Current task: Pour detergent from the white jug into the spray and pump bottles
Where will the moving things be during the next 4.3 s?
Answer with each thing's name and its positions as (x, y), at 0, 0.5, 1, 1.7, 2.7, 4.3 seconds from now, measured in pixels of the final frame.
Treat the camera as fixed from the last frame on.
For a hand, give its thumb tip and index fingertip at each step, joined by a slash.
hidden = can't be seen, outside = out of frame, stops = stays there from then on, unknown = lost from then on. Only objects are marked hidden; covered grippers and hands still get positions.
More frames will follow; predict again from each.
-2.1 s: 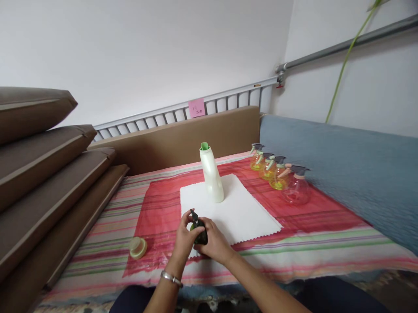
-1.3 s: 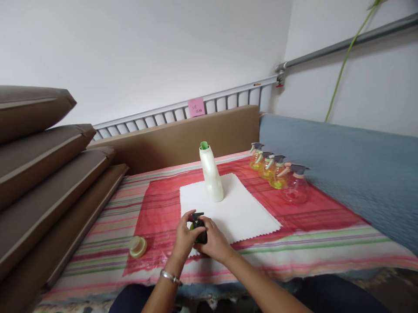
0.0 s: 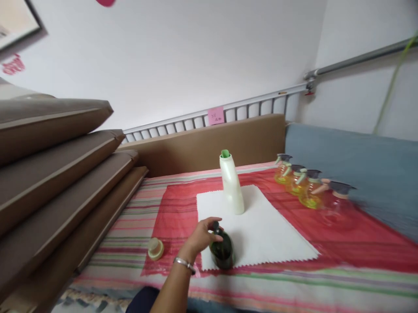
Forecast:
dark green bottle: (222, 251) (221, 250) (221, 242) (221, 244) (218, 241) (364, 236)
black pump head: (215, 228) (216, 226) (217, 225) (220, 232) (219, 227) (377, 208)
left hand: (223, 241)/(222, 221) (222, 240)/(224, 220) (225, 236)/(220, 222) (231, 252)/(220, 228) (224, 248)/(217, 229) unknown

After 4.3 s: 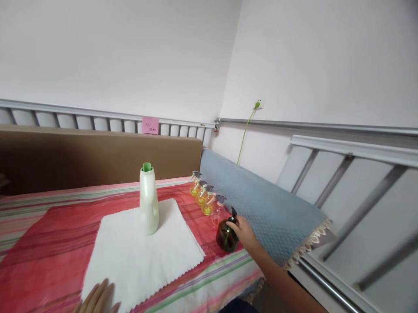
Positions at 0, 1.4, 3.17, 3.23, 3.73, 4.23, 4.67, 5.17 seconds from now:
pale green jug cap: outside outside outside outside (28, 307) (90, 263) (103, 259) (115, 244)
right hand: (227, 220)/(229, 220) (230, 210)/(230, 211) unknown

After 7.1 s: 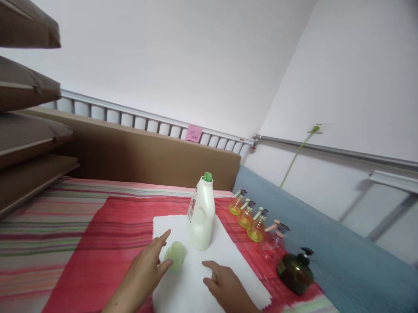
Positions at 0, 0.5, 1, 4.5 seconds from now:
dark green bottle: (295, 273) (295, 273) (295, 273) (262, 282)
black pump head: (306, 254) (306, 254) (306, 254) (287, 263)
left hand: (168, 259)/(169, 231) outside/(182, 295) (186, 297)/(179, 282) (307, 273)/(289, 257)
right hand: (211, 281)/(204, 265) (247, 312)/(237, 296) (254, 294)/(241, 284) (274, 266)/(259, 264)

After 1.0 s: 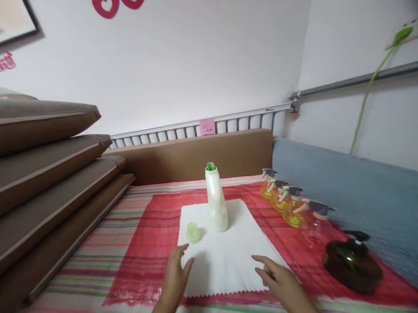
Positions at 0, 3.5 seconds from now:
dark green bottle: (353, 267) (265, 256)
black pump head: (357, 238) (256, 231)
left hand: (191, 255)/(189, 246) (278, 241)/(267, 228)
right hand: (257, 265)/(251, 258) (277, 242)/(260, 240)

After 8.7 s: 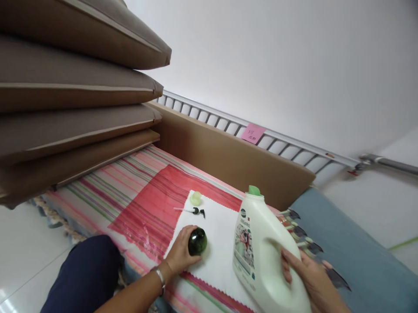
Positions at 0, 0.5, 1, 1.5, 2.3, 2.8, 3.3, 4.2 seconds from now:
dark green bottle: (197, 242) (198, 242) (194, 236) (205, 239) (243, 303) (266, 311) outside (301, 238)
white detergent jug: (266, 257) (278, 280) (254, 259) (225, 219) (228, 224) (228, 223) (214, 220) (219, 228)
left hand: (198, 257)/(198, 228) (197, 255)/(198, 228) (197, 245)/(192, 221) (211, 252)/(194, 215) outside/(240, 270) (233, 247)/(225, 240) (214, 221)/(211, 215) (208, 222)/(213, 223)
right hand: (280, 249)/(286, 263) (291, 277)/(292, 283) (272, 260)/(272, 266) (218, 243)/(215, 237) (264, 297)/(234, 278) unknown

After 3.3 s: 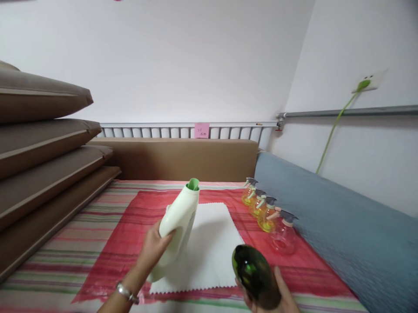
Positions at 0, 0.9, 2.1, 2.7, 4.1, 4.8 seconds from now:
dark green bottle: (256, 276) (243, 204) (243, 195) (237, 194) (217, 199) (216, 200)
white detergent jug: (176, 228) (186, 233) (193, 231) stops
left hand: (174, 230)/(173, 225) (175, 233)/(180, 231) (181, 229)/(184, 227) (180, 231)/(183, 229) (176, 236)/(182, 231) (175, 237)/(181, 232)
right hand: (270, 266)/(253, 266) (252, 192)/(245, 196) (242, 187)/(245, 179) (233, 190)/(236, 174) (215, 211)/(203, 188) (214, 212)/(202, 189)

